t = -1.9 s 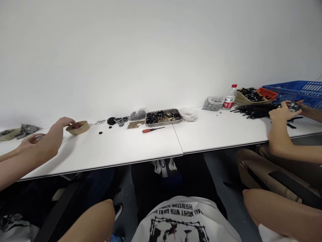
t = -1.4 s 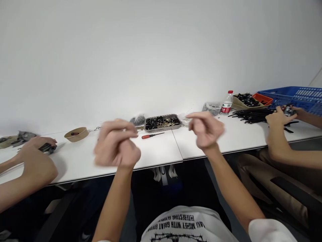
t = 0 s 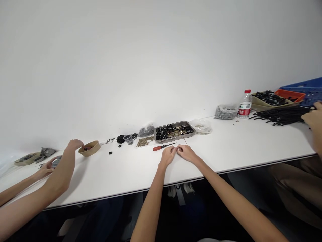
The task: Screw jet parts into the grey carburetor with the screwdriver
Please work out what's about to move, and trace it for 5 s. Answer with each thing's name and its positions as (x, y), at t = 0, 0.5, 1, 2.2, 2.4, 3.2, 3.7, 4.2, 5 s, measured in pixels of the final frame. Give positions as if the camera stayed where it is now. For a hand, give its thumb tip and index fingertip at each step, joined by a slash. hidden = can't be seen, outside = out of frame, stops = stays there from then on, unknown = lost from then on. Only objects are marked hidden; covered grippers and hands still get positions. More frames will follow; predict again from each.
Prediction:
left hand: (176, 147)/(175, 153) (174, 149)/(175, 152) (174, 150)/(176, 152) (175, 149)/(175, 152) (176, 147)/(174, 152) (175, 146)/(174, 152) (174, 147)/(173, 153) (174, 147)/(173, 152) (178, 147)/(177, 142)
right hand: (178, 150)/(177, 151) (179, 151)/(177, 152) (180, 152)/(177, 152) (176, 150)/(176, 151) (176, 150)/(176, 152) (176, 147)/(177, 151) (181, 130)/(182, 129) (179, 131)/(180, 129) (176, 143)/(174, 144)

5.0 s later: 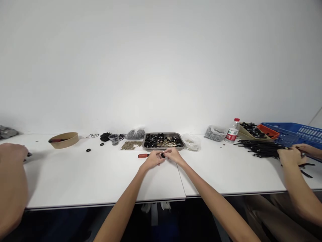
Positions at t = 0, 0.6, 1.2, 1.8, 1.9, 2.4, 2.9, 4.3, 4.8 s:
thin brass jet: hidden hidden hidden (172, 139) (173, 142) (166, 150) (162, 154) stops
left hand: (166, 159)/(166, 154) (162, 160)/(163, 156) (162, 160)/(163, 156) (161, 157)/(161, 151) (161, 157)/(162, 152) (164, 162)/(162, 158) (165, 160)/(163, 158) (162, 152)/(161, 151) (161, 152)/(160, 153)
right hand: (165, 155)/(163, 155) (171, 141)/(172, 140) (165, 144)/(166, 142) (172, 135)/(174, 134) (173, 137)/(176, 137) (167, 146)/(170, 147) (162, 153)/(164, 152) (162, 154)/(162, 156) (162, 154)/(163, 156)

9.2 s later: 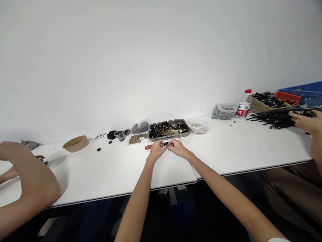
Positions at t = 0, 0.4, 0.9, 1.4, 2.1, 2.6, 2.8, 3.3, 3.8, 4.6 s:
grey carburetor: hidden hidden (120, 138) (120, 138) (120, 138) (120, 138) (120, 138) (120, 138) (121, 138) (169, 152)
left hand: (166, 146)/(164, 146) (166, 145)/(163, 147) (164, 141)/(162, 138) (165, 142)/(164, 145) (124, 136)/(123, 138) unknown
right hand: (168, 146)/(168, 147) (168, 145)/(168, 146) (169, 143)/(169, 147) (168, 143)/(169, 146) (168, 142)/(167, 143) (169, 143)/(169, 147) (169, 143)/(169, 146) (170, 143)/(169, 146) (170, 142)/(169, 145) (173, 154)/(172, 146)

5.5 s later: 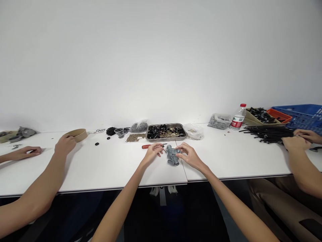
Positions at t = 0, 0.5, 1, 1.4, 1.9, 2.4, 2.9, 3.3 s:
grey carburetor: (173, 155) (170, 147) (168, 148) (168, 149) (167, 150) (169, 147) (171, 151) (173, 148)
left hand: (164, 147)/(163, 145) (166, 143)/(169, 140) (164, 146)/(167, 140) (166, 144)/(166, 143) (166, 143)/(166, 143) (165, 144)/(165, 140) (166, 150)/(167, 142) (166, 152)/(168, 139)
right hand: (176, 153)/(175, 149) (174, 151)/(170, 146) (172, 153)/(169, 148) (172, 153)/(170, 148) (171, 154)/(169, 148) (169, 155)/(174, 140) (169, 161)/(169, 145) (171, 157)/(173, 142)

